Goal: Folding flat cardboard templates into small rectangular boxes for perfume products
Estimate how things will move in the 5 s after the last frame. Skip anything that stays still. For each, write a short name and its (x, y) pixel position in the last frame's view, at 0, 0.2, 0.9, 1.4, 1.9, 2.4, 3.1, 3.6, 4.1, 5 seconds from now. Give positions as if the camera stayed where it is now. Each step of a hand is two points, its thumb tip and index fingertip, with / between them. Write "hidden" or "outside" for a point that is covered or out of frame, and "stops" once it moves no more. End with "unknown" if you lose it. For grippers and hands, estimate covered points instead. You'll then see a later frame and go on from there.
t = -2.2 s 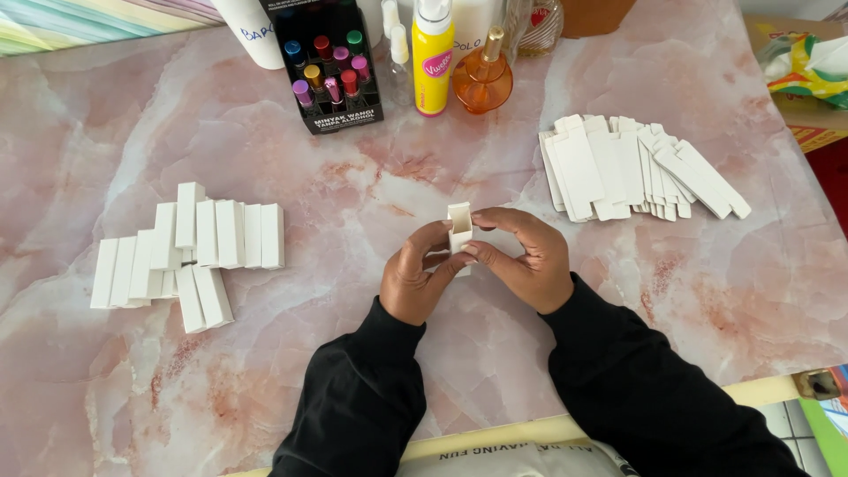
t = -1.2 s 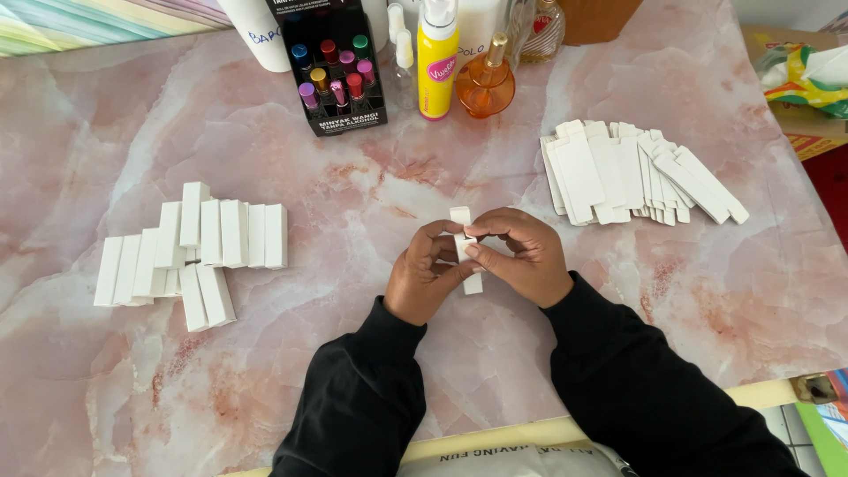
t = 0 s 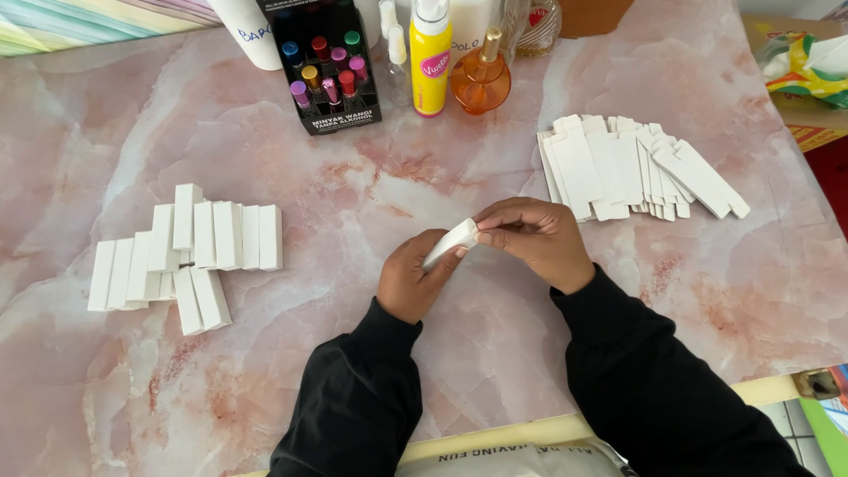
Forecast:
left hand: (464, 247)/(460, 236) (463, 248)/(455, 239) (466, 245)/(457, 238) (466, 248)/(457, 238) (463, 246)/(458, 241) (463, 237)/(457, 231) (469, 258)/(463, 230) (465, 252)/(467, 226) (460, 245)/(448, 214) (465, 247)/(455, 215)
right hand: (478, 239)/(482, 221) (481, 243)/(480, 217) (475, 240)/(476, 218) (473, 233)/(473, 221) (476, 232)/(475, 221) (467, 244)/(467, 224) (472, 245)/(479, 242) (470, 243)/(479, 244) (456, 236)/(457, 226) (460, 242)/(469, 240)

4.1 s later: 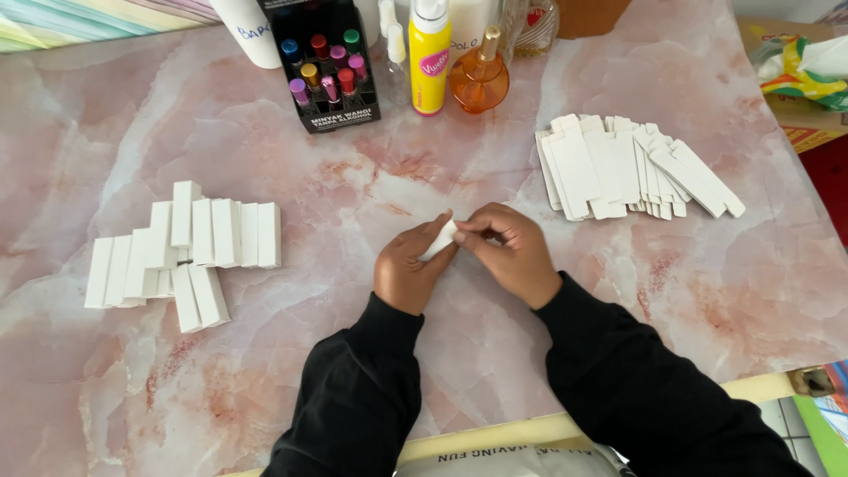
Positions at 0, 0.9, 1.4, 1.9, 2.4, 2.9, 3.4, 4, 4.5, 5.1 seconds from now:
small white cardboard box: (439, 242) (445, 244) (432, 236) (439, 246) (446, 283) (445, 264) (467, 231) (485, 234) (480, 225) (480, 219)
left hand: (458, 243)/(447, 212) (464, 245)/(454, 212) (448, 238)/(442, 213) (453, 253)/(455, 230) (457, 284)/(471, 269) (455, 252)/(466, 236) (447, 236)/(447, 209) (460, 246)/(457, 220) (453, 244)/(449, 215) (463, 258)/(475, 251)
right hand: (455, 234)/(456, 224) (459, 240)/(468, 238) (448, 250)/(453, 212) (456, 246)/(454, 239) (464, 277)/(456, 263) (474, 238)/(450, 234) (480, 224)/(461, 209) (493, 205)/(483, 210) (473, 236)/(479, 203) (486, 213)/(486, 177)

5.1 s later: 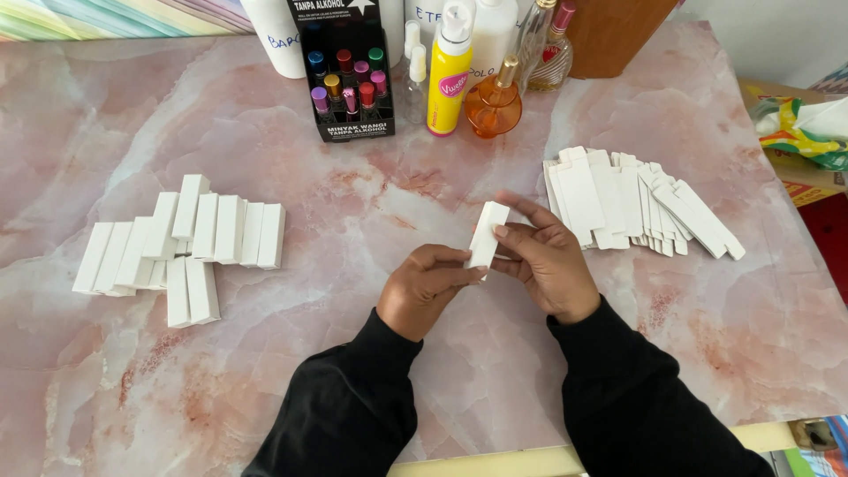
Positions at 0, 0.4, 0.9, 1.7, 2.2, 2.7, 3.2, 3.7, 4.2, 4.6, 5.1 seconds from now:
small white cardboard box: (486, 238) (484, 248) (469, 238) (233, 234) (270, 241) stops
flat white cardboard box template: (579, 193) (579, 193) (579, 193) (579, 193) (579, 193) (579, 193) (579, 193) (587, 197) (610, 205) (543, 203) (469, 226)
left hand: (468, 275)/(481, 269) (468, 277)/(482, 236) (459, 273)/(469, 249) (210, 275)/(220, 268) (343, 281)/(356, 264) (450, 275)/(450, 244) (497, 268)/(505, 224) (593, 254)/(595, 213) (612, 251)/(607, 210) (511, 250)/(502, 213) (472, 269)/(451, 224)
right hand: (494, 232)/(496, 197) (483, 249)/(486, 205) (476, 223)/(475, 197) (223, 234)/(219, 207) (328, 237)/(321, 210) (463, 270)/(458, 243) (521, 241)/(515, 216) (616, 224)/(616, 206) (624, 220)/(644, 188) (551, 221)/(573, 174) (464, 256)/(476, 245)

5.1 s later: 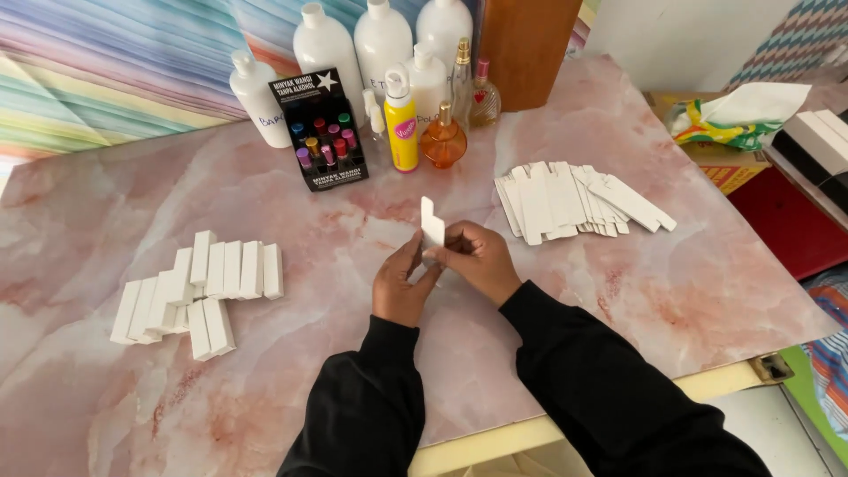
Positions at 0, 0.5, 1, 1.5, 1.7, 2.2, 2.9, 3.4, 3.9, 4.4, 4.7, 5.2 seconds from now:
flat white cardboard box template: (432, 232) (440, 240) (444, 244) (454, 261) (451, 255) (431, 255) (426, 258) (421, 266) (422, 261) (418, 252) (435, 263) (418, 251)
left hand: (440, 265)/(417, 232) (447, 270)/(444, 230) (454, 270)/(442, 238) (450, 275)/(450, 270) (453, 264)/(453, 252) (418, 256)/(409, 241) (433, 264)/(425, 248) (427, 264)/(420, 259) (426, 260)/(422, 260) (431, 257)/(422, 241) (428, 259)/(419, 250) (405, 248)/(394, 246)
right hand: (426, 250)/(435, 240) (433, 264)/(440, 227) (433, 265)/(438, 237) (441, 250)/(452, 256) (454, 240)/(458, 235) (444, 260)/(445, 245) (436, 286)/(431, 253) (433, 269)/(431, 275) (434, 264)/(431, 263) (433, 268)/(437, 253) (447, 251)/(441, 260) (436, 260)/(437, 245)

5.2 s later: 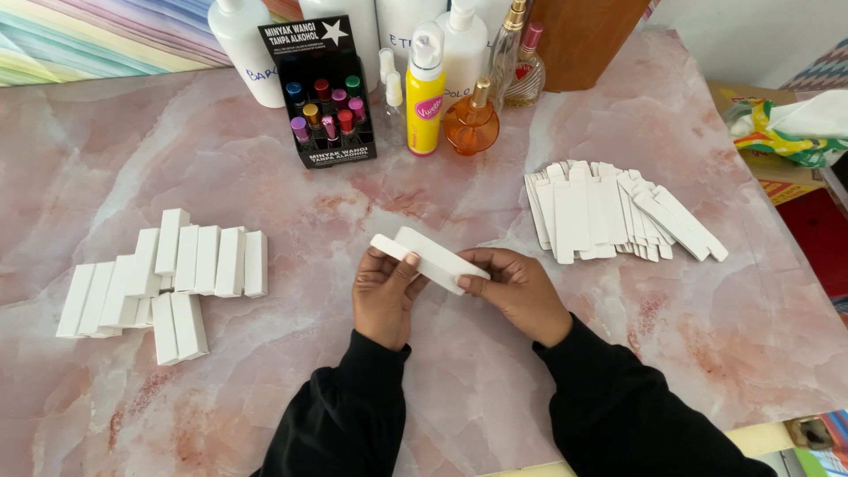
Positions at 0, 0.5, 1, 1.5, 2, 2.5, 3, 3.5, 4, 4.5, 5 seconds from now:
flat white cardboard box template: (431, 261) (437, 263) (453, 275) (437, 273) (440, 274) (462, 269) (469, 269) (456, 262) (473, 250) (457, 240) (462, 254)
left hand: (415, 255)/(402, 251) (435, 269)/(433, 253) (456, 277)/(450, 270) (449, 278)/(430, 280) (447, 281)/(431, 279) (456, 303)/(446, 256) (435, 281)/(432, 254) (428, 262)/(413, 231) (445, 278)/(445, 247) (422, 259)/(410, 228) (432, 264)/(423, 234)
right hand: (453, 279)/(455, 257) (475, 269)/(480, 260) (479, 256)/(475, 256) (479, 258)/(490, 252) (476, 262)/(466, 238) (491, 252)/(513, 214) (492, 248)/(520, 218) (469, 274)/(481, 238) (487, 253)/(504, 222) (507, 240)/(493, 238) (487, 262)/(478, 265)

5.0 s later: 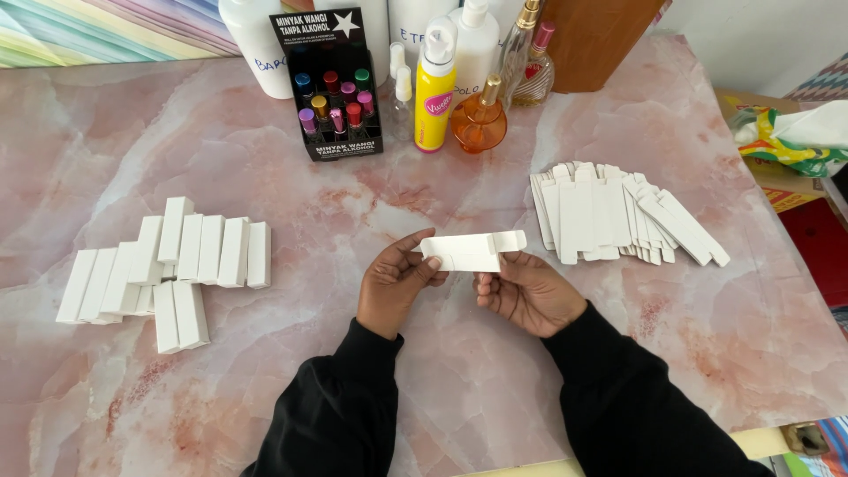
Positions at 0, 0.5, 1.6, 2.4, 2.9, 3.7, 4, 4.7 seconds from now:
flat white cardboard box template: (468, 252) (465, 242) (460, 246) (471, 242) (467, 245) (458, 242) (460, 245) (449, 266)
left hand: (437, 261)/(428, 231) (432, 258)/(421, 230) (436, 258)/(419, 229) (432, 263)/(435, 245) (432, 261)/(428, 242) (425, 255)/(397, 220) (435, 267)/(414, 214) (450, 270)/(441, 259)
right hand: (493, 261)/(484, 263) (493, 252)/(493, 248) (487, 262)/(490, 260) (496, 241)/(496, 240) (487, 243)/(486, 244) (486, 250)/(491, 250) (489, 252)/(494, 251) (491, 254)/(492, 249)

